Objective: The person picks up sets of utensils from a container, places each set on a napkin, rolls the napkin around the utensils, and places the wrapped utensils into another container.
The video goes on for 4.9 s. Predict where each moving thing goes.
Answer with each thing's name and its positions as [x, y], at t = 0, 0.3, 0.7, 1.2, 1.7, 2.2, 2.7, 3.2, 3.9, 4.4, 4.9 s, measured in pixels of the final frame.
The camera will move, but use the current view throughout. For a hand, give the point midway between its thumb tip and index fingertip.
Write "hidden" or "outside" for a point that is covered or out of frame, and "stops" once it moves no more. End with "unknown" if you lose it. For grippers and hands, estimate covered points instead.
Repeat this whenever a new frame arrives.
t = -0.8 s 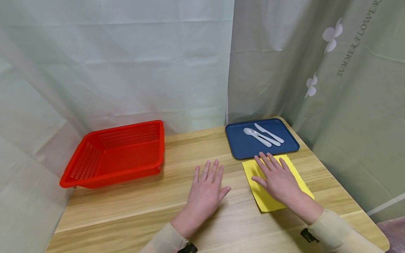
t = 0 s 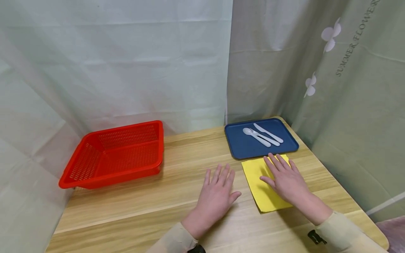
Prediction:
yellow napkin: [273, 183] [273, 183] [273, 183] [273, 183] [273, 183] [273, 183] [272, 184] [265, 185] [255, 187] [246, 188] [237, 189]
left hand: [230, 182] [234, 184] [241, 188] [248, 195] [251, 199] unknown

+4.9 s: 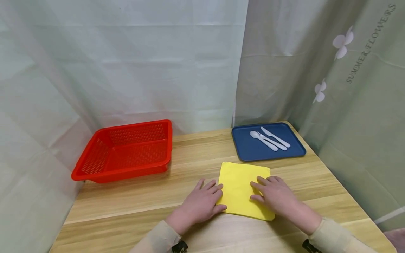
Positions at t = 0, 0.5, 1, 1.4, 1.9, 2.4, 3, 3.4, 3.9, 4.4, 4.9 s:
yellow napkin: [245, 190] [237, 190] [233, 189] [233, 188] [226, 187] [220, 184] [216, 180] stops
left hand: [216, 204] [207, 200] [205, 193] [211, 199] [203, 196] [198, 192] [194, 186] [195, 184] [197, 188] stops
right hand: [244, 192] [237, 194] [233, 191] [232, 187] [227, 190] [220, 188] [217, 184] stops

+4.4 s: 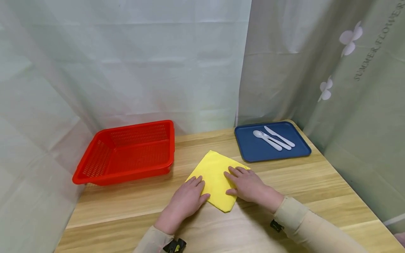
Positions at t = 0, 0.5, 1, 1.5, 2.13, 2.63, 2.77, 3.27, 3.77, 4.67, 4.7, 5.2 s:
white plastic spoon: [268, 141] [268, 141] [268, 141] [268, 141] [268, 141] [268, 141] [268, 141] [268, 141] [261, 138] [258, 141] stops
right hand: [219, 183] [220, 183] [225, 173] [237, 155] [247, 145] [252, 143] [253, 143] [256, 144] [259, 144] stops

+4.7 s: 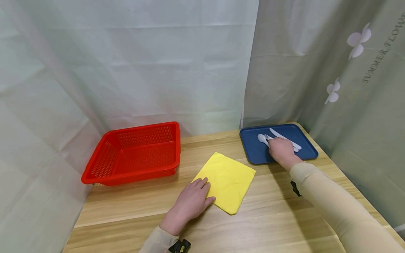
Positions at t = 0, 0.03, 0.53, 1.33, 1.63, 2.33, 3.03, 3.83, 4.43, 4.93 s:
white plastic spoon: [267, 143] [267, 143] [266, 145] [266, 143] [263, 143] [252, 148] [233, 158] [223, 163] stops
right hand: [267, 148] [267, 148] [265, 149] [265, 145] [260, 147] [249, 153] [230, 163] [218, 168] [215, 163] [214, 166]

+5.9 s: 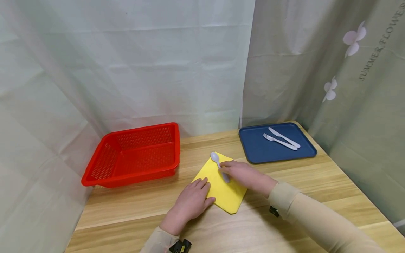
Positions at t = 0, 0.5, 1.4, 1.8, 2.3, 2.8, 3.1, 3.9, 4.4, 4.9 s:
right hand: [217, 173] [211, 176] [211, 176] [211, 176] [210, 176] [211, 176] [213, 172] [227, 163] [238, 157] [246, 152]

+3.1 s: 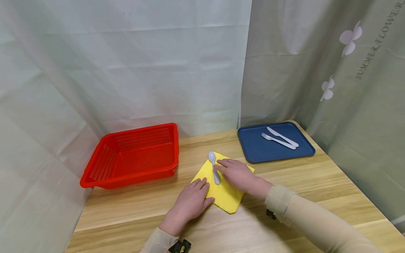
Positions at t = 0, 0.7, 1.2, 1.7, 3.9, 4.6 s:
right hand: [212, 172] [226, 163] [236, 156] [245, 152] [265, 144] [267, 145]

